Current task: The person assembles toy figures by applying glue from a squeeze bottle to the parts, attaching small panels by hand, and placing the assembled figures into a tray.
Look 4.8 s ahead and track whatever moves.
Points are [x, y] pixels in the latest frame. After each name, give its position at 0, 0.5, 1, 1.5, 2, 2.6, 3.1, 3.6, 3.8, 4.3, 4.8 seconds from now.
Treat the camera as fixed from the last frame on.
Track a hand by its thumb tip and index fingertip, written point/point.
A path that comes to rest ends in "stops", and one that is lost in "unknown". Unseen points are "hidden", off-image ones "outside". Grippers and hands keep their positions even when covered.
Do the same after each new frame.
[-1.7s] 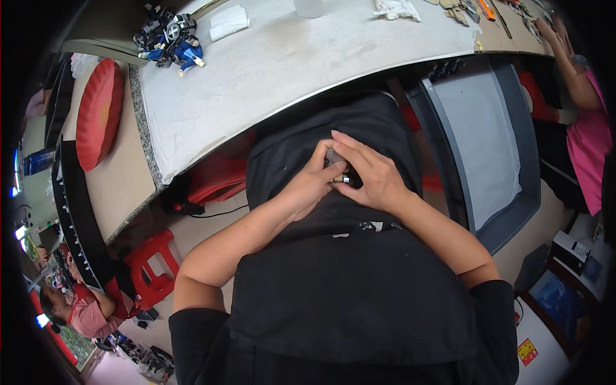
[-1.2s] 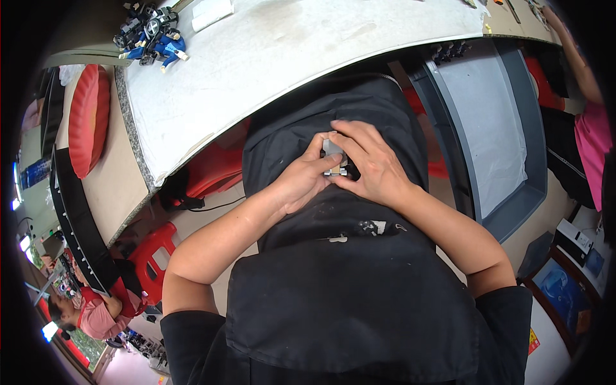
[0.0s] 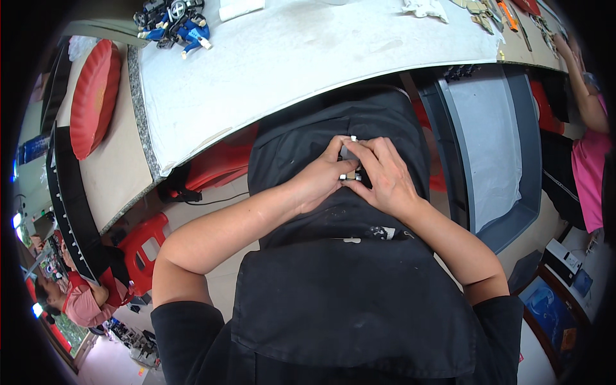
left hand: [355, 163]/[358, 146] [354, 158]/[356, 139] [354, 156]/[356, 136] [355, 154]/[364, 139] [348, 149]/[360, 136] [353, 161]/[358, 141] [354, 158]/[359, 141] [358, 162]/[360, 143] [358, 160]/[355, 129] [360, 194]/[356, 132] [358, 168]/[354, 129]
right hand: [354, 180]/[350, 142] [354, 178]/[347, 139] [355, 176]/[346, 138] [361, 177]/[357, 139] [354, 177]/[351, 138] [354, 176]/[350, 140] [355, 175]/[352, 139] [358, 178]/[354, 142] [365, 177]/[366, 140] [368, 176]/[370, 147] [362, 181]/[362, 138]

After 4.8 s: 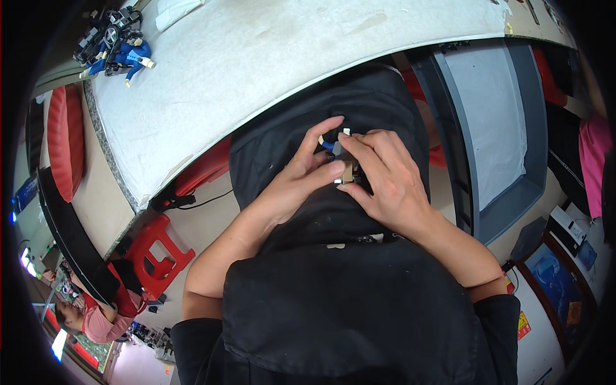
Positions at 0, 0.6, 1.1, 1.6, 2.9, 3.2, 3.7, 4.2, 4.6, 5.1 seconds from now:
blue toy figure in wheelchair with gray and tan panel: [344, 160] [337, 161] [347, 145] [342, 144] [342, 146] [333, 142] [336, 135] [342, 138] [344, 144] [344, 158]
left hand: [345, 171]/[339, 121] [344, 164]/[344, 135] [335, 142]/[334, 114] [315, 142]/[337, 118] [325, 150]/[337, 121] [290, 145]/[318, 118] [297, 136]/[323, 103] [306, 152]/[327, 105] [333, 178]/[323, 123] [332, 191]/[326, 127]
right hand: [352, 183]/[347, 137] [344, 182]/[339, 142] [347, 173]/[352, 124] [330, 172]/[353, 111] [339, 177]/[355, 117] [342, 170]/[348, 126] [355, 149]/[359, 112] [342, 166]/[355, 101] [344, 173]/[351, 110] [346, 180]/[343, 130]

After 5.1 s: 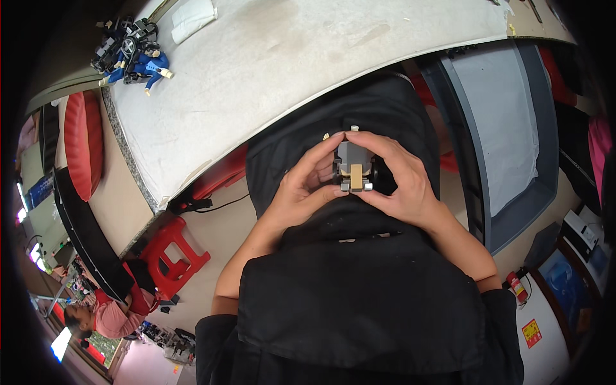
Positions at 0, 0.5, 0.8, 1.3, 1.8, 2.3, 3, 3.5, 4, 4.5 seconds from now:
blue toy figure in wheelchair with gray and tan panel: [354, 164] [355, 163] [358, 162] [347, 165] [349, 165] [345, 165] [346, 163] [350, 168] [351, 150] [358, 126]
left hand: [343, 196]/[337, 134] [349, 197]/[338, 133] [349, 195]/[341, 133] [347, 171]/[343, 126] [350, 161]/[355, 127] [348, 165]/[351, 129] [350, 164]/[346, 122] [353, 173]/[349, 125] [341, 149]/[346, 116] [350, 123]/[344, 80]
right hand: [356, 185]/[351, 137] [354, 190]/[352, 134] [354, 196]/[355, 132] [348, 189]/[344, 143] [345, 183]/[344, 139] [344, 186]/[341, 141] [344, 188]/[343, 141] [343, 189]/[346, 146] [334, 183]/[346, 119] [333, 164]/[351, 93]

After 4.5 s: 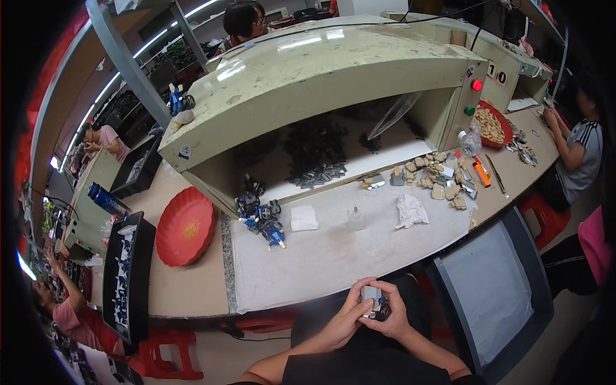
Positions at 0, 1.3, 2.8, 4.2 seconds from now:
left hand: [369, 299]/[370, 278] [361, 302]/[368, 281] [367, 309]/[366, 272] [365, 312]/[365, 277]
right hand: [357, 321]/[373, 285] [359, 324]/[375, 287] [368, 312]/[384, 273] [362, 312]/[373, 277]

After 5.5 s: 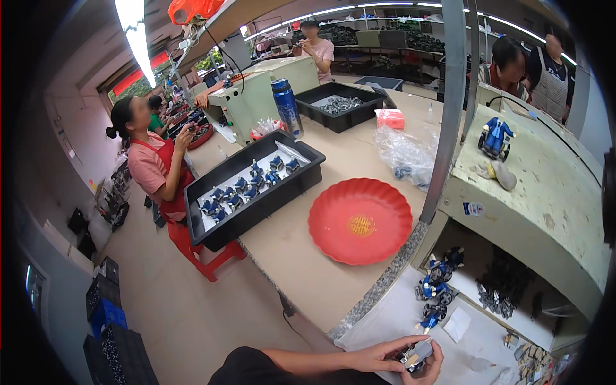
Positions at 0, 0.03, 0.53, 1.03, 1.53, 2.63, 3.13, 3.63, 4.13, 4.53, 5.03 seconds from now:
blue toy figure in wheelchair with gray and tan panel: [415, 357] [416, 356] [416, 354] [418, 353] [413, 362] outside outside outside stops
left hand: [403, 372]/[424, 336] [403, 370]/[424, 334] [402, 367]/[419, 337] [404, 367]/[425, 336] [399, 374]/[423, 341] outside outside outside outside outside outside
right hand: [396, 368]/[429, 344] [396, 366]/[429, 342] [396, 366]/[427, 343] [399, 364]/[430, 342] [393, 368]/[429, 347] outside outside outside outside outside outside

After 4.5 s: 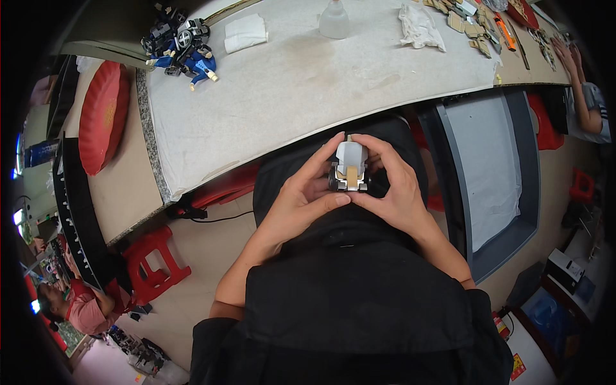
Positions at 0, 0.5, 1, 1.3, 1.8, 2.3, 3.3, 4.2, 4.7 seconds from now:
blue toy figure in wheelchair with gray and tan panel: [350, 167] [351, 174] [358, 179] [352, 186] [358, 185] [416, 155] hidden hidden hidden
left hand: [349, 199]/[340, 136] [344, 205]/[338, 140] [347, 212]/[349, 149] [351, 181]/[351, 152] [355, 177]/[361, 150] [376, 180]/[363, 130] [349, 156]/[349, 141] [268, 99]/[279, 81] [293, 5]/outside
right hand: [349, 192]/[357, 137] [353, 203]/[359, 142] [359, 206]/[363, 152] [347, 205]/[353, 163] [344, 198]/[356, 161] [397, 173]/[435, 140] [468, 103]/[475, 94] [490, 109]/[496, 103] [391, 53]/[396, 29]

